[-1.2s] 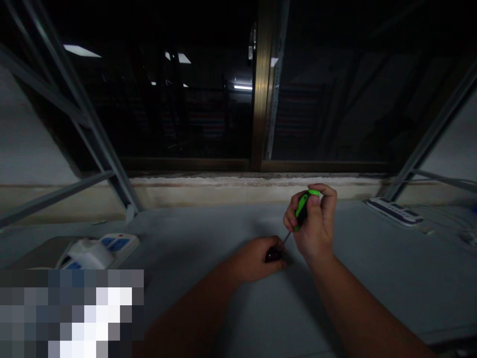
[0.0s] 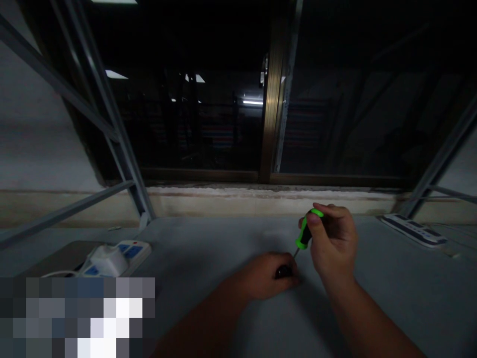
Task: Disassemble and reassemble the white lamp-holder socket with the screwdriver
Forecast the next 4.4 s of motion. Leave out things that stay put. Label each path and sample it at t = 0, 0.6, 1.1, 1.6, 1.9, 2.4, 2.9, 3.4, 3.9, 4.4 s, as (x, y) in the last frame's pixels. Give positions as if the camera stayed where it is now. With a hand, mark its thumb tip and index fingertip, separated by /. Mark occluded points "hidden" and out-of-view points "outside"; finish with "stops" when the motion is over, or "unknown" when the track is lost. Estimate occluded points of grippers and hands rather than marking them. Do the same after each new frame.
green and black screwdriver: (305, 236) (305, 233) (304, 234) (310, 227) (312, 228) (303, 232) (308, 233) (306, 230) (304, 230) (298, 230)
right hand: (307, 216)/(313, 210) (312, 218)/(307, 212) (313, 218)/(321, 212) (331, 205)/(323, 203) (325, 207)/(325, 206) (309, 215)/(315, 209) (320, 216)/(317, 212) (325, 207)/(307, 205) (317, 205)/(299, 208) (311, 206)/(295, 205)

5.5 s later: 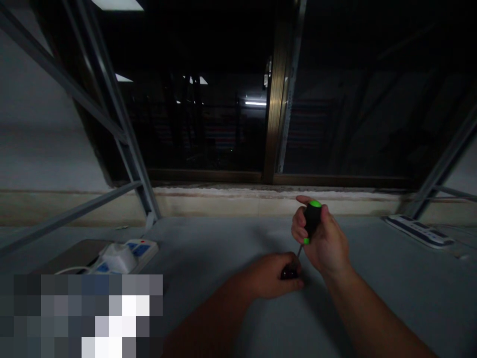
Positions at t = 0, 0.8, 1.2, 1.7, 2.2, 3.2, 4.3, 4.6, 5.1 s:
green and black screwdriver: (309, 228) (308, 230) (308, 226) (317, 226) (342, 220) (349, 220) (347, 217) (354, 217) (326, 233)
dark brown lamp-holder plug body: (289, 272) (289, 274) (289, 273) (289, 273) (286, 267) (286, 273) (271, 248) (284, 262) (284, 269)
white ceramic lamp socket: hidden hidden hidden hidden (286, 286) (281, 283) (278, 238) (296, 262) (295, 270)
left hand: (305, 290)/(299, 280) (303, 292)/(300, 279) (303, 290)/(300, 279) (305, 290)/(301, 278) (297, 275)/(299, 276) (269, 247)/(270, 250) (284, 249)/(283, 234) (302, 278)/(302, 257) (304, 290)/(300, 264)
right hand: (323, 205)/(304, 202) (322, 204)/(303, 206) (323, 204)/(309, 204) (335, 202)/(312, 201) (372, 199)/(347, 195) (377, 205)/(359, 198) (376, 202)/(357, 199) (390, 199)/(364, 203) (347, 212)/(324, 216)

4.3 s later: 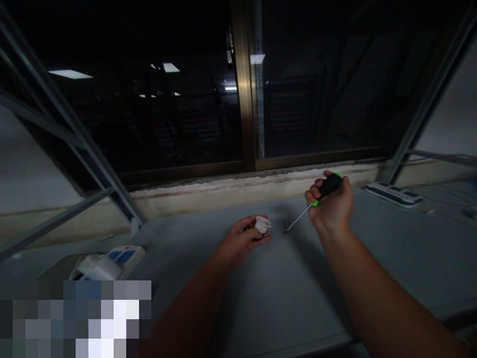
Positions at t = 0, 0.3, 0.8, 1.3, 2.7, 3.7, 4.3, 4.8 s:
green and black screwdriver: (322, 194) (326, 194) (296, 213) (285, 220) (279, 217) (289, 214) (286, 218) (286, 218)
dark brown lamp-holder plug body: (257, 235) (270, 245) (271, 252) hidden (272, 254) hidden (273, 252) (273, 252)
white ceramic lamp socket: (262, 224) (281, 244) (281, 251) hidden (282, 252) hidden (283, 250) (283, 251)
left hand: (266, 234)/(265, 219) (284, 258)/(284, 238) (288, 268)/(283, 245) unknown
right hand: (346, 175)/(329, 175) (356, 171)/(333, 179) (312, 191)/(294, 198) (296, 198)/(288, 196) (284, 199)/(275, 194) (301, 187)/(285, 189) (292, 200)/(293, 195) (296, 190)/(287, 194)

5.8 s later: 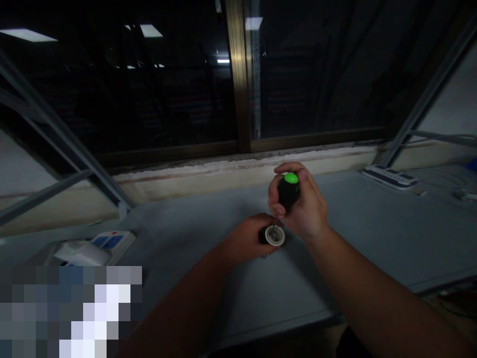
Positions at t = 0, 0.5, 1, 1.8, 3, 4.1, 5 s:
green and black screwdriver: (287, 198) (287, 199) (278, 209) (273, 204) (285, 198) (277, 201) (282, 201)
left hand: (281, 247)/(281, 234) (278, 245)/(278, 233) (278, 243)/(275, 231) (278, 243)/(274, 228) (278, 245)/(275, 230) (276, 246)/(273, 231) (275, 244)/(272, 228)
right hand: (303, 168)/(279, 173) (300, 176)/(283, 184) (282, 197)/(272, 198) (279, 186)/(282, 181) (296, 180)/(292, 177) (290, 177)/(268, 185) (299, 182)/(287, 177)

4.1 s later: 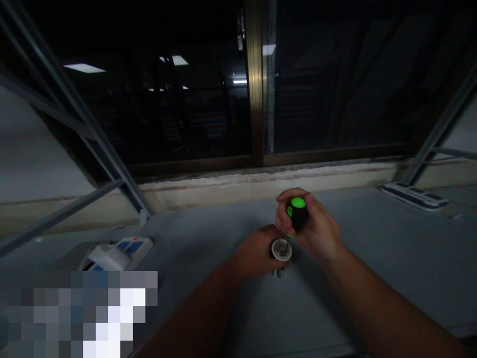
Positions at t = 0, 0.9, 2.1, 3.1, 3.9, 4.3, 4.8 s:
green and black screwdriver: (294, 219) (299, 219) (294, 214) (292, 214) (300, 205) (304, 217) (313, 234)
dark brown lamp-holder plug body: (275, 254) (272, 251) (272, 250) (271, 244) (272, 226) (268, 221) (265, 218)
white ceramic lamp socket: (281, 250) (279, 247) (279, 245) (283, 223) (290, 230) stops
left hand: (289, 262)/(286, 247) (288, 260)/(285, 243) (287, 258)/(284, 242) (279, 249)/(275, 229) (274, 220)/(274, 217) (268, 216)/(267, 210) (262, 211)/(263, 207)
right hand: (306, 194)/(284, 201) (315, 200)/(303, 193) (303, 193)/(282, 192) (287, 221)/(285, 219) (295, 210)/(292, 201) (296, 220)/(295, 216) (286, 205)/(287, 201)

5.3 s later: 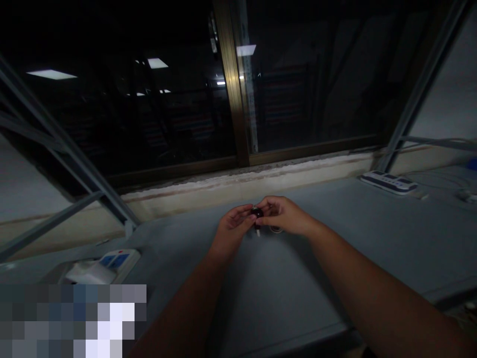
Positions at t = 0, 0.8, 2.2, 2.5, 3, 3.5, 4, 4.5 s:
dark brown lamp-holder plug body: (257, 216) (257, 218) (256, 216) (257, 214) (263, 204) (266, 204) (269, 202) (271, 203)
dark brown housing cover half: hidden hidden hidden hidden (246, 215) (237, 219) (227, 222) (227, 229)
small green switch piece: hidden (255, 210) (252, 211) (251, 209) (245, 206) (245, 223) (246, 238) (246, 238)
left hand: (257, 217)/(253, 207) (258, 217)/(254, 209) (256, 219)/(253, 210) (255, 218)/(250, 210) (245, 209)/(244, 203) (243, 216)/(240, 217) (235, 222)/(235, 227) (234, 229)/(229, 221)
right hand: (256, 225)/(256, 213) (256, 224)/(259, 214) (254, 224)/(257, 216) (254, 223)/(260, 213) (261, 212)/(260, 203) (261, 210)/(262, 204) (265, 203)/(262, 201) (266, 205)/(266, 202)

